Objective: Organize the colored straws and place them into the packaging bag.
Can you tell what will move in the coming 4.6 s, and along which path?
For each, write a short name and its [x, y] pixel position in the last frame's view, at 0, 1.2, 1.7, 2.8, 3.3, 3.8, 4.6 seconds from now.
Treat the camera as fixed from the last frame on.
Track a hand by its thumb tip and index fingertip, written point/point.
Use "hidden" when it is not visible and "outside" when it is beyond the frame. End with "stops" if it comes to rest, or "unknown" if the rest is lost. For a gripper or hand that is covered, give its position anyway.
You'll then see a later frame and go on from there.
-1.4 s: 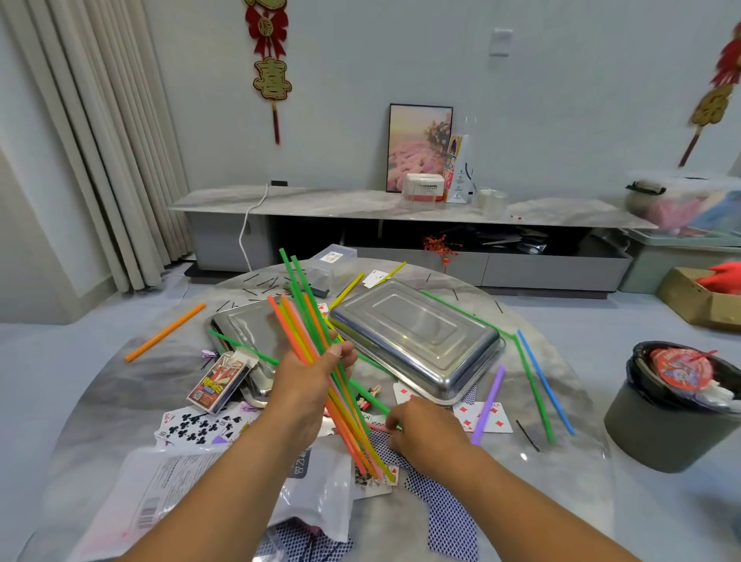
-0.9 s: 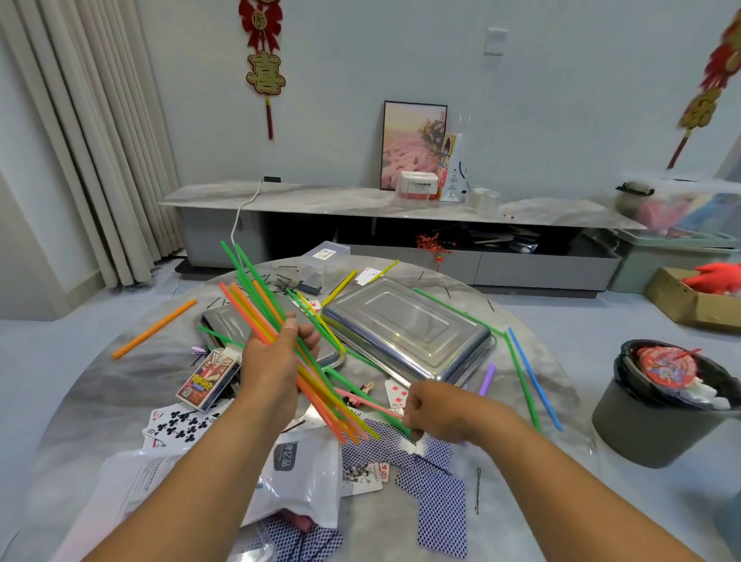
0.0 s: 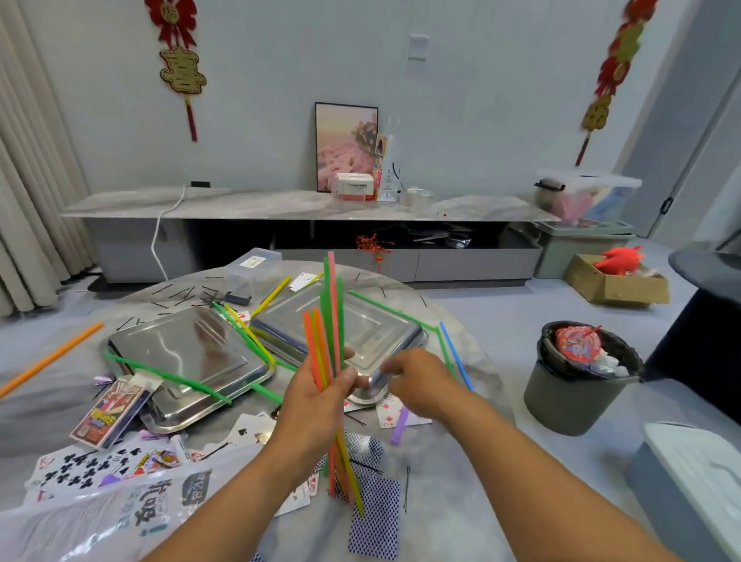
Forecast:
bundle of colored straws: [331, 382] [310, 375] [303, 395] [333, 320] [376, 348] [365, 343] [339, 330]
white straw packaging bag: [127, 516] [127, 516] [127, 516] [127, 516] [94, 549] [148, 458] [161, 473]
thin blue straw: [456, 357] [323, 341] [316, 356] hidden hidden hidden hidden
thin green straw: [447, 357] [323, 336] [315, 383] hidden hidden hidden hidden
pink and green straw pair: [335, 348] [304, 336] [310, 382] hidden hidden hidden hidden
left hand: [351, 372]/[356, 353] [324, 357]/[331, 350] [340, 395]/[341, 376] [346, 418]/[326, 413] outside/[265, 428] [244, 439]/[232, 365] [268, 437]/[252, 346]
right hand: [395, 380]/[379, 369] [333, 419]/[337, 423] [307, 433]/[292, 347] [268, 321]/[289, 346] [360, 301]/[362, 328] [388, 287]/[377, 322] [342, 276]/[317, 319]

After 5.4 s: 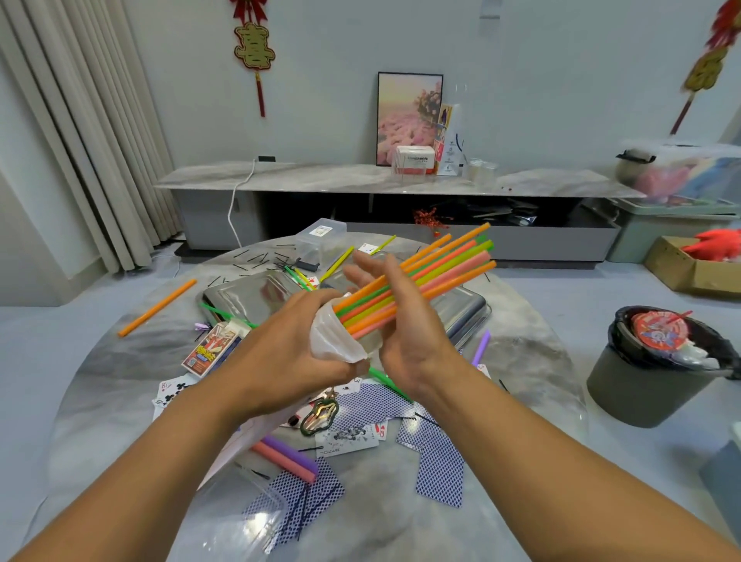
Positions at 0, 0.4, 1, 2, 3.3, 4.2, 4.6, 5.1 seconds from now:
bundle of colored straws: [396, 292] [354, 319] hidden hidden hidden hidden hidden hidden
white straw packaging bag: [278, 400] [276, 397] [286, 392] [272, 414] [291, 393] [274, 366] [284, 392] [263, 359]
thin orange straw: [417, 265] [417, 228] [482, 357] [515, 392] [413, 288] hidden hidden hidden
left hand: [367, 368]/[354, 296] [364, 360]/[348, 292] [361, 377]/[359, 324] [383, 431]/[377, 340] [371, 387]/[352, 311] [304, 383]/[330, 304] [326, 396]/[318, 344] [215, 359]/[221, 318]
right hand: [377, 260]/[346, 263] [368, 252]/[414, 230] [335, 292]/[341, 273] [455, 392]/[449, 372] [443, 271]/[451, 264] [376, 351]/[374, 352] [385, 346]/[386, 342] [325, 333]/[338, 338]

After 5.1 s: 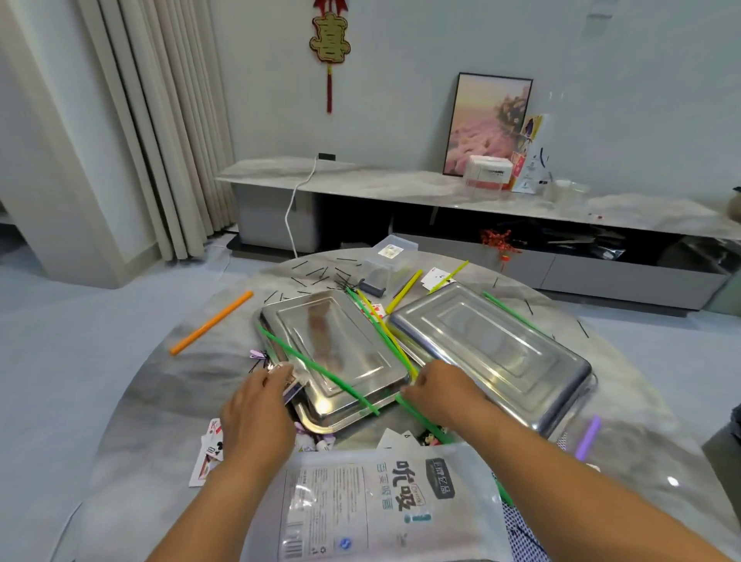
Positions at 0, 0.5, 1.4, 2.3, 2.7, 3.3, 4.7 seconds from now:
stainless steel tray: [491, 356] [491, 356] [491, 356] [491, 356] [491, 356] [491, 356] [478, 335]
stainless steel tray: [333, 353] [333, 353] [314, 354] [304, 364] stops
playing card box: [278, 386] [249, 397] [205, 414] stops
thin green straw: [321, 371] [320, 352] [326, 354] [309, 368] [308, 366] hidden hidden
bunch of mostly green and yellow straws: [384, 333] [384, 333] [370, 347] [366, 351] [383, 336] [358, 296] [427, 383]
left hand: [276, 411]/[285, 358] [261, 398]/[266, 372] [331, 346]/[340, 355] [316, 361]/[323, 373] [315, 363]/[321, 371] [368, 323]/[382, 302] [443, 377]/[450, 377]
right hand: [404, 393]/[421, 403] [344, 370]/[347, 377] [369, 369]/[374, 354] [367, 368]/[378, 364] [383, 354]/[392, 348] [354, 319]/[362, 322] [526, 363]/[542, 386]

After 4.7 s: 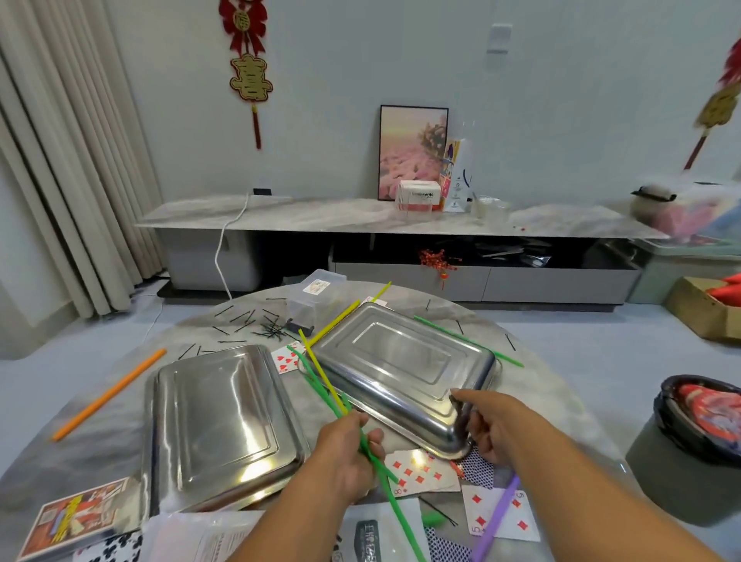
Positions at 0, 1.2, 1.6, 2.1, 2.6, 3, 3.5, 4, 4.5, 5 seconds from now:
stainless steel tray: [399, 369] [245, 403] [253, 416] [230, 411] stops
bunch of mostly green and yellow straws: [351, 429] [187, 409] [247, 386] [293, 370] [297, 399] [316, 400] [343, 398] [365, 383] [370, 380] [373, 372]
red and green straw bunch: hidden [422, 404] [422, 404] [422, 404] [416, 408] [412, 401] [357, 408] [379, 397] hidden hidden
orange and pink straw pair: hidden [423, 357] [423, 357] [423, 357] [423, 357] [423, 357] [423, 357] [427, 366] [380, 381] [380, 374]
left hand: [364, 422]/[370, 421] [191, 395]/[212, 411] [260, 378]/[268, 381] [317, 374]/[328, 376] [312, 408]/[326, 418] [328, 410]/[340, 415] [361, 387]/[367, 386] [384, 371]/[388, 378] [388, 369]/[393, 370] [388, 365]/[391, 366]
right hand: [448, 393]/[464, 416] [336, 401]/[315, 405] [350, 413]/[356, 431] [372, 364]/[342, 372] [411, 431]/[434, 414] [418, 418]/[417, 414] [374, 397]/[376, 414] [430, 372]/[442, 378] [391, 379]/[391, 386] [449, 341]/[445, 333]

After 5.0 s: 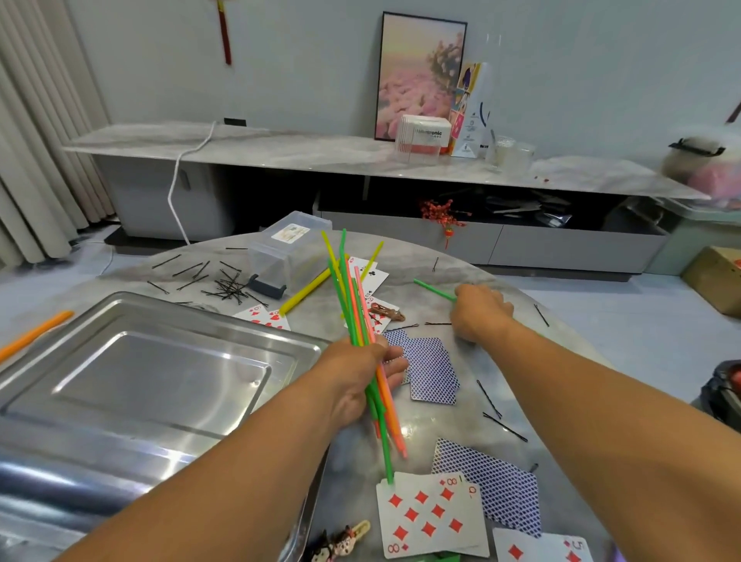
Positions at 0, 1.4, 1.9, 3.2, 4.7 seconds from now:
bunch of mostly green and yellow straws: [365, 353] [249, 341] [275, 334] hidden hidden
orange and pink straw pair: [376, 359] [245, 346] hidden hidden hidden
thin green straw: [475, 305] [251, 333] hidden hidden hidden
thin yellow straw: [368, 267] [330, 282] hidden hidden hidden
left hand: [387, 343]/[391, 345] [268, 325]/[281, 328] [331, 408]/[348, 386] outside unknown
right hand: [468, 312]/[461, 300] [339, 298]/[343, 302] [335, 550]/[329, 472] unknown

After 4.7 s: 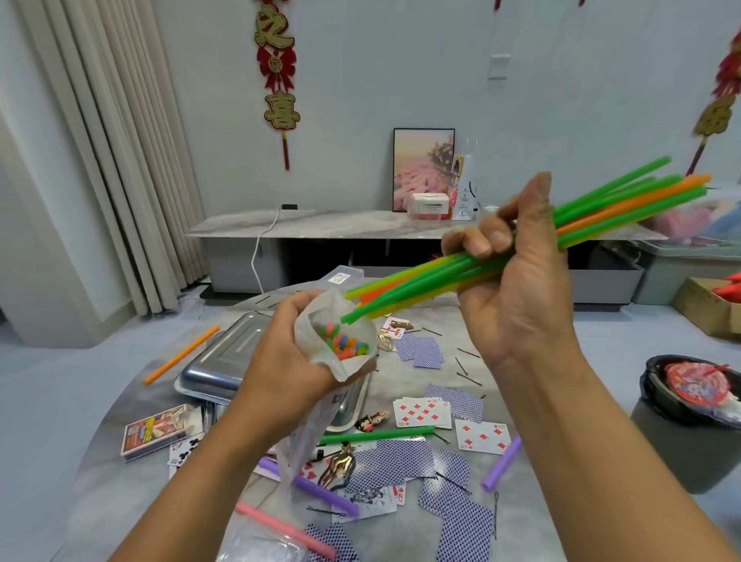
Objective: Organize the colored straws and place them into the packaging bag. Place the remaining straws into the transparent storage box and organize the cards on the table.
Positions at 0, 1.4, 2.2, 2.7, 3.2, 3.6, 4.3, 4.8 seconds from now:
white straw packaging bag: [310, 400] [328, 413] [325, 416] [314, 414] [301, 376] [348, 312] [454, 329] [501, 369]
bunch of mostly green and yellow straws: [515, 246] [490, 258] [379, 293] [349, 309] [322, 323] hidden hidden hidden
left hand: [377, 375]/[339, 301] [399, 387]/[356, 298] [407, 409]/[380, 318] [393, 388]/[355, 294] [354, 340]/[291, 260] [373, 388]/[316, 270] [375, 422]/[356, 348] [368, 469]/[368, 401]
right hand: [535, 179]/[511, 216] [471, 199]/[451, 240] [322, 286]/[330, 324] [338, 291]/[338, 264] [284, 342]/[299, 295] [406, 249]/[383, 244] [511, 359]/[502, 353] [526, 395]/[524, 390]

